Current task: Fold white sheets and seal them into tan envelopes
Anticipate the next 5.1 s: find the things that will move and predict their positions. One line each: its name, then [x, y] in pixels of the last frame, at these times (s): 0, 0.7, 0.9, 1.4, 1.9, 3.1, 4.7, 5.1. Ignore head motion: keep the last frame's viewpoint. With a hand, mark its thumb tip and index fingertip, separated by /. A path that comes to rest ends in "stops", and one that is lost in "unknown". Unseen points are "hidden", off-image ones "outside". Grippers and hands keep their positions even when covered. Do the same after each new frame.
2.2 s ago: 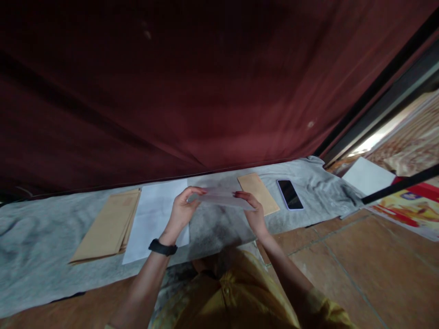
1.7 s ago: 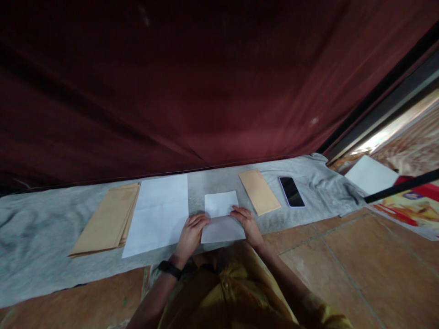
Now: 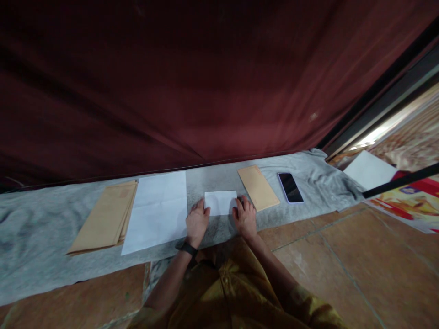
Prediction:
left hand: [206, 209]/[204, 201] [227, 220]/[229, 206] [225, 221]/[229, 206] [215, 215]/[211, 202] [220, 211]/[219, 197] [213, 207]/[209, 195] [206, 208]/[203, 208] [204, 211]/[205, 213]
right hand: [236, 210]/[235, 200] [228, 208]/[228, 199] [217, 207]/[216, 199] [225, 208]/[225, 197] [231, 209]/[232, 196] [236, 207]/[237, 196] [231, 206]/[229, 205] [236, 204]/[236, 195]

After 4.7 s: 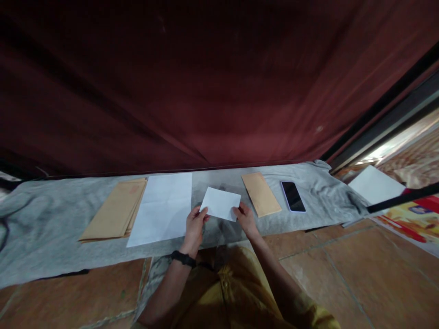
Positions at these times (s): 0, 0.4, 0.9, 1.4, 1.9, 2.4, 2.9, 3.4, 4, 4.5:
left hand: [210, 208]/[207, 208] [208, 212]/[208, 214] [207, 214]/[207, 212] [213, 235]/[215, 223] [218, 232]/[216, 219] [214, 234]/[216, 220] [215, 231]/[211, 216] [220, 222]/[218, 208] [222, 210]/[216, 198] [213, 211]/[208, 199]
right hand: [234, 209]/[232, 208] [238, 208]/[239, 199] [218, 221]/[209, 216] [207, 220]/[202, 218] [209, 211]/[206, 205] [211, 216]/[209, 206] [221, 226]/[222, 211] [229, 230]/[232, 213] [230, 229]/[233, 213] [234, 227]/[236, 214]

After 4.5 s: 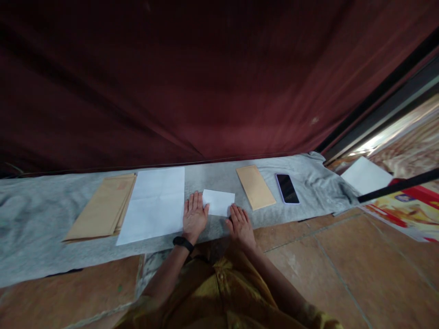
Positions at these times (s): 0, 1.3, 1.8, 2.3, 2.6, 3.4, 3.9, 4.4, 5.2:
left hand: [207, 206]/[201, 193] [199, 202]/[201, 205] [200, 201]/[201, 199] [214, 210]/[215, 199] [210, 210]/[205, 197] [212, 215]/[210, 203] [211, 215]/[213, 207] [209, 221]/[218, 215] [186, 193]/[186, 189]
right hand: [228, 221]/[230, 208] [230, 196]/[228, 191] [218, 208]/[215, 198] [218, 210]/[216, 198] [222, 208]/[221, 197] [230, 204]/[229, 199] [230, 206]/[230, 194] [230, 209]/[229, 196] [227, 201]/[224, 202]

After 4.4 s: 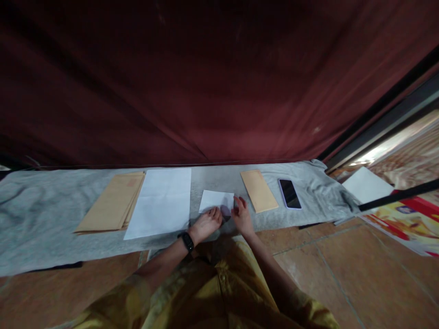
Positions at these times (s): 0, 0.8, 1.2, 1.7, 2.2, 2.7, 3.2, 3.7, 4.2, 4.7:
left hand: [213, 221]/[222, 216] [194, 192]/[193, 188] [207, 204]/[203, 208] [208, 207]/[203, 209] [214, 208]/[216, 200] [218, 206]/[214, 195] [216, 206]/[212, 195] [211, 206]/[210, 195] [209, 201]/[209, 202] [204, 215]/[213, 213]
right hand: [234, 211]/[233, 198] [232, 202]/[229, 203] [235, 203]/[231, 200] [213, 216]/[210, 206] [214, 222]/[211, 210] [219, 224]/[220, 209] [232, 209]/[230, 199] [235, 199]/[234, 199] [237, 197]/[236, 197] [240, 212]/[236, 211]

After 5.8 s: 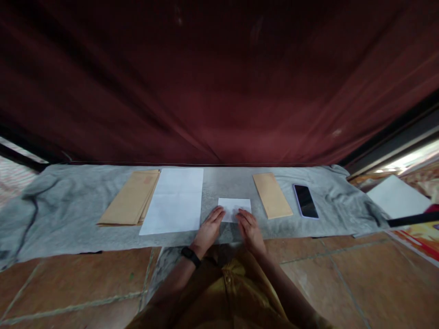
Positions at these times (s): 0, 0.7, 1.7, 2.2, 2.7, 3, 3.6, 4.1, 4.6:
folded white paper sheet: [234, 209] [237, 199] [235, 204] stops
left hand: [216, 224]/[227, 214] [218, 214]/[229, 201] [229, 219]/[231, 207] [232, 209]/[227, 196] [230, 208]/[227, 195] [227, 211]/[225, 198] [226, 228]/[221, 211] [220, 232]/[219, 215] [134, 207]/[107, 204]
right hand: [241, 224]/[235, 216] [239, 216]/[230, 206] [233, 219]/[230, 210] [240, 218]/[239, 207] [234, 210]/[233, 201] [233, 211]/[233, 200] [227, 213]/[234, 199] stops

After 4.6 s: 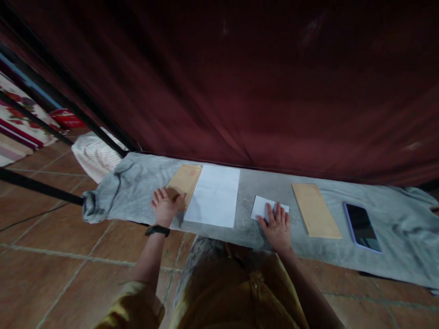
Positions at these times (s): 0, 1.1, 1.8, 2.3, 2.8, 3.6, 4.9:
tan envelope: [182, 186] [166, 180] [225, 193] [236, 200] [237, 204] [241, 215] [234, 217]
left hand: [181, 194]/[163, 188] [154, 190]/[149, 193] [237, 211]/[224, 216] [243, 217]/[232, 219] [244, 222]/[234, 221] [244, 242]/[252, 202] [240, 240]/[250, 207]
right hand: [261, 219]/[269, 206] [262, 219]/[269, 206] [266, 217]/[268, 206] [256, 212]/[252, 210] [251, 216]/[248, 216] [261, 220]/[256, 218] [258, 222]/[253, 216]

